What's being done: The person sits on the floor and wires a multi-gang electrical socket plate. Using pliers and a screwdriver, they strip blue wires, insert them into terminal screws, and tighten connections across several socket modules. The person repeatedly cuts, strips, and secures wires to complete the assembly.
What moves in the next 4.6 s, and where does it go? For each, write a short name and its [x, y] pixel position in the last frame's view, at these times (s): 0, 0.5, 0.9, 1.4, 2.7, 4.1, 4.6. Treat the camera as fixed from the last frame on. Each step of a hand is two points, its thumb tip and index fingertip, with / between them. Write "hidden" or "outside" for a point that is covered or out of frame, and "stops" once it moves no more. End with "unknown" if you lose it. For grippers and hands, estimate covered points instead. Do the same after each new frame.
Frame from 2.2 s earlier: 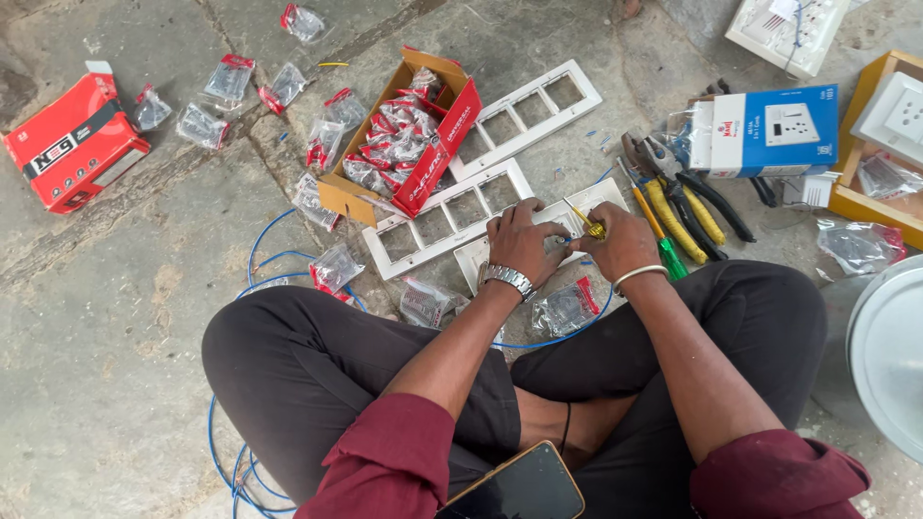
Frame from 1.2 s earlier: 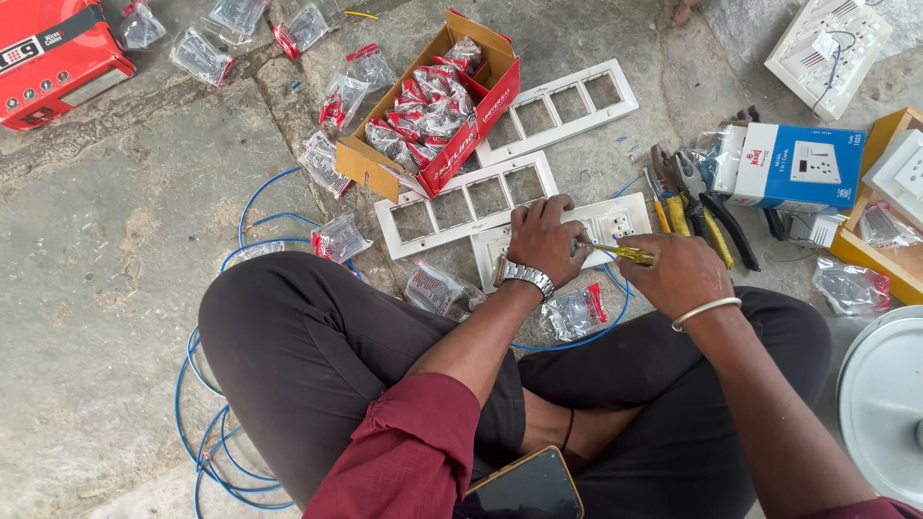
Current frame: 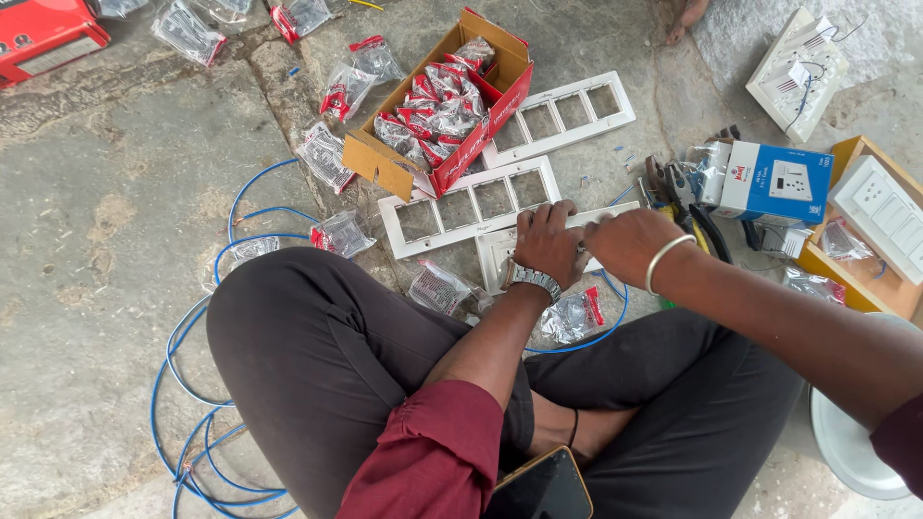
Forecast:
left hand: [587, 252]/[582, 240] [587, 257]/[583, 249] [591, 255]/[587, 246] [596, 254]/[589, 244] [590, 260]/[585, 254] [575, 272]/[561, 235] [571, 268]/[562, 240]
right hand: [604, 245]/[602, 235] [614, 245]/[622, 242] [609, 243]/[613, 231] [617, 244]/[617, 233] [618, 253]/[618, 234] [609, 278]/[603, 284] [606, 285]/[603, 282]

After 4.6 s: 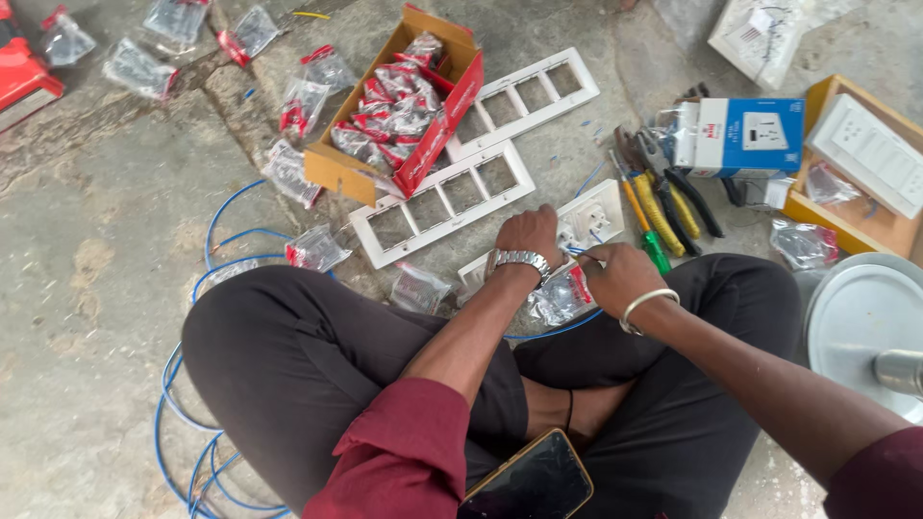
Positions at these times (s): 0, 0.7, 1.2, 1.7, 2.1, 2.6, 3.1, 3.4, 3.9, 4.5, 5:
white multi-gang socket plate: [548, 239] [546, 241] [544, 245] [534, 244] [534, 247] [533, 240] [532, 231] [533, 234] [529, 230] [529, 220] [523, 227]
yellow tester screwdriver: [594, 261] [589, 265] [610, 252] [594, 227] [581, 226] [642, 236] [584, 264] [626, 240] [600, 220] [567, 267] [588, 235]
long blue wire: [208, 270] [208, 270] [208, 270] [208, 270] [208, 270] [208, 270] [208, 270] [208, 270] [207, 251] [193, 253] [195, 250]
left hand: [556, 251]/[543, 224] [543, 246]/[542, 225] [542, 241]/[537, 218] [533, 222]/[525, 219] [533, 223]/[528, 222] [524, 217]/[529, 207] [521, 208]/[518, 208] [522, 212]/[522, 203] [516, 212]/[517, 205] [522, 203]/[522, 197] [514, 206]/[512, 202]
right hand: [590, 263]/[588, 260] [582, 269]/[579, 267] [592, 255]/[602, 265] [554, 243]/[586, 247] [544, 252]/[576, 246] [602, 248]/[621, 243] [564, 270]/[574, 267] [587, 237]/[604, 231] [571, 231]/[581, 242] [556, 225]/[559, 233] [560, 225]/[565, 259]

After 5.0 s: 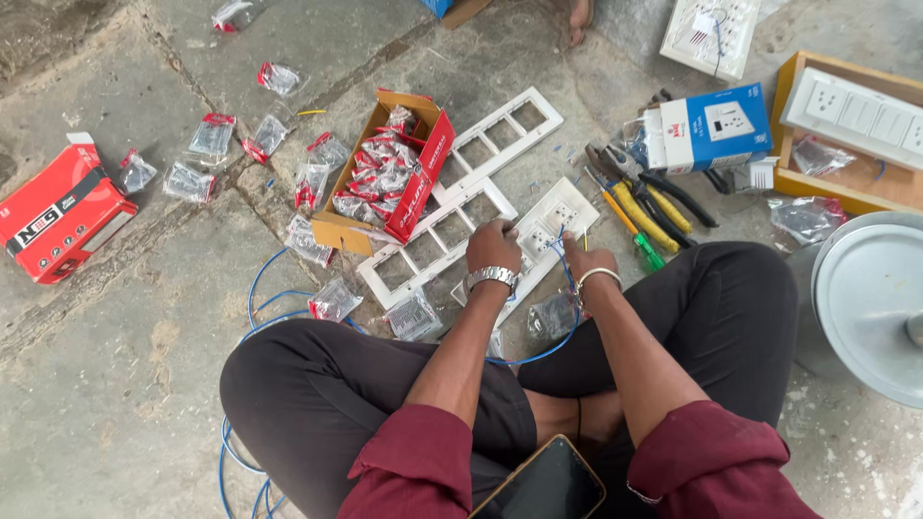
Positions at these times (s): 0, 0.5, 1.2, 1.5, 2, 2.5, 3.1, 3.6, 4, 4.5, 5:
yellow tester screwdriver: [586, 244] [600, 240] [635, 229] [613, 280] [585, 285] stops
black-handled pliers: [655, 189] [655, 189] [655, 189] [655, 189] [659, 181] [657, 188] [646, 159] [581, 308] [552, 293] [553, 291] [657, 201]
long blue wire: [252, 320] [254, 320] [280, 319] [278, 315] [269, 316] [254, 323] stops
left hand: [514, 231]/[512, 227] [514, 235]/[515, 228] [588, 287]/[585, 299] [507, 240]/[503, 240] [510, 248]/[497, 249] [509, 249]/[494, 250] [507, 247]/[494, 249] [506, 232]/[509, 232] [512, 242]/[503, 222] [506, 247]/[494, 226] [549, 262]/[555, 238]
right hand: [566, 239]/[581, 269] [576, 235]/[587, 249] [591, 235]/[586, 240] [580, 274]/[597, 270] [629, 234]/[665, 196] [637, 226]/[683, 174] [635, 195]/[682, 162] [595, 337]/[558, 320] [555, 326]/[550, 329] [553, 329]/[538, 308] [645, 262]/[617, 228]

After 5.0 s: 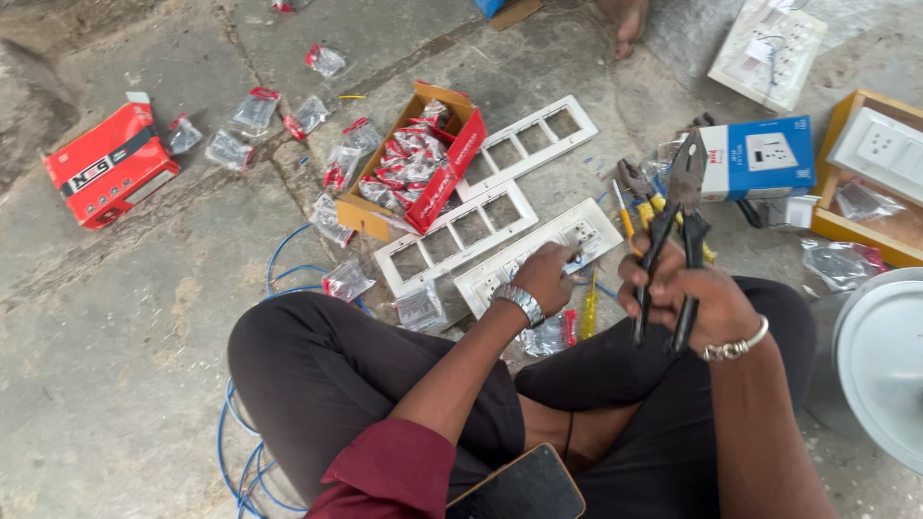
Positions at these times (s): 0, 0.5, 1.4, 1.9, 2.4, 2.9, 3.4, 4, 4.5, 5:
black-handled pliers: [675, 231] [612, 217] [591, 237] [636, 194] [622, 208] [590, 234] [589, 235] [648, 204] [649, 218] [649, 218]
left hand: [566, 276]/[577, 252] [553, 218]/[562, 216] [606, 263]/[559, 250] [593, 243]/[556, 264] [557, 227]/[565, 227] [559, 230]/[567, 234] [581, 243]/[566, 243] [592, 245]/[570, 250] [568, 239]/[575, 250] [575, 258]/[574, 259]
right hand: [660, 291]/[636, 251] [622, 263]/[615, 241] [622, 266]/[615, 242] [631, 227]/[651, 213] [636, 245]/[645, 228] [616, 264]/[620, 252] [618, 258]/[622, 243] [654, 231]/[671, 216] [596, 233]/[591, 210] [595, 248]/[589, 242]

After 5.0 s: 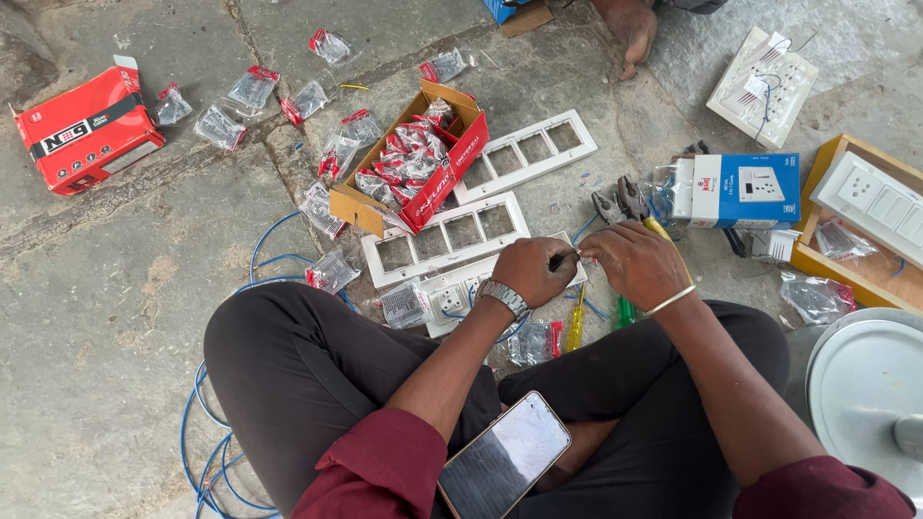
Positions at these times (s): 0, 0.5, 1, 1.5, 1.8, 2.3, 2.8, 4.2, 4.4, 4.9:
white multi-gang socket plate: [500, 285] [500, 285] [500, 285] [500, 285] [500, 285] [500, 285] [500, 285] [523, 284] [510, 286] [515, 266]
yellow tester screwdriver: [575, 320] [575, 320] [575, 320] [575, 320] [575, 320] [575, 320] [575, 320] [575, 320] [575, 320] [622, 266]
left hand: [571, 262]/[568, 262] [576, 258]/[569, 253] [578, 251]/[568, 251] [584, 251]/[571, 253] [588, 249]/[574, 253] [589, 258]/[573, 257] [624, 368]/[585, 285] [516, 319]/[496, 255] [509, 321]/[486, 256] [512, 301]/[480, 256]
right hand: [593, 254]/[587, 246] [588, 256]/[590, 258] [587, 245]/[593, 235] [588, 243]/[586, 235] [593, 242]/[592, 236] [599, 254]/[592, 248] [591, 266]/[583, 267] [567, 272]/[563, 268] [582, 269]/[580, 268] [614, 289]/[614, 262]

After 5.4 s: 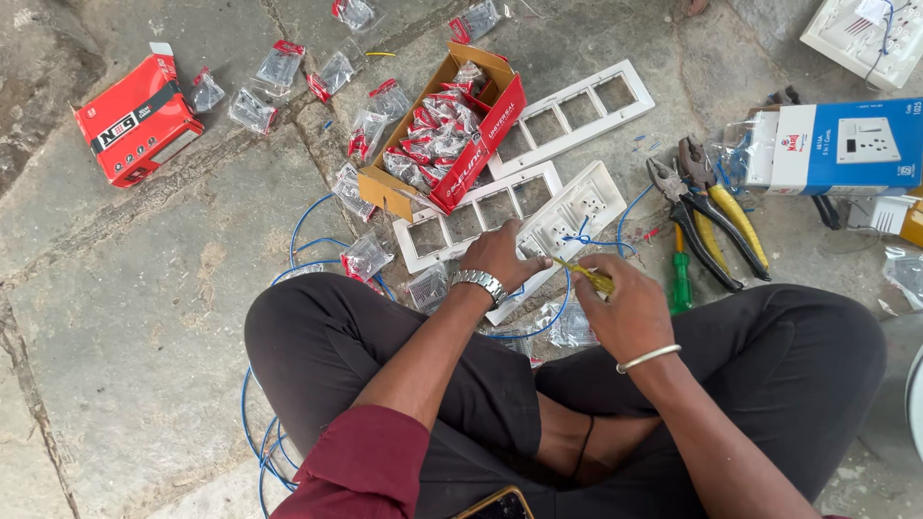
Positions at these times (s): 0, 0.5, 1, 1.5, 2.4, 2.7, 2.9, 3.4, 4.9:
yellow tester screwdriver: [586, 274] [587, 273] [570, 271] [578, 273] [581, 290] [657, 244] [656, 232] [593, 231] [590, 234]
right hand: [575, 277]/[582, 263] [576, 270]/[584, 261] [564, 278]/[573, 257] [571, 280]/[584, 256] [592, 312]/[596, 287] [617, 252]/[629, 238] [615, 231]/[614, 231] [578, 234]/[579, 230] [589, 242]/[593, 242]

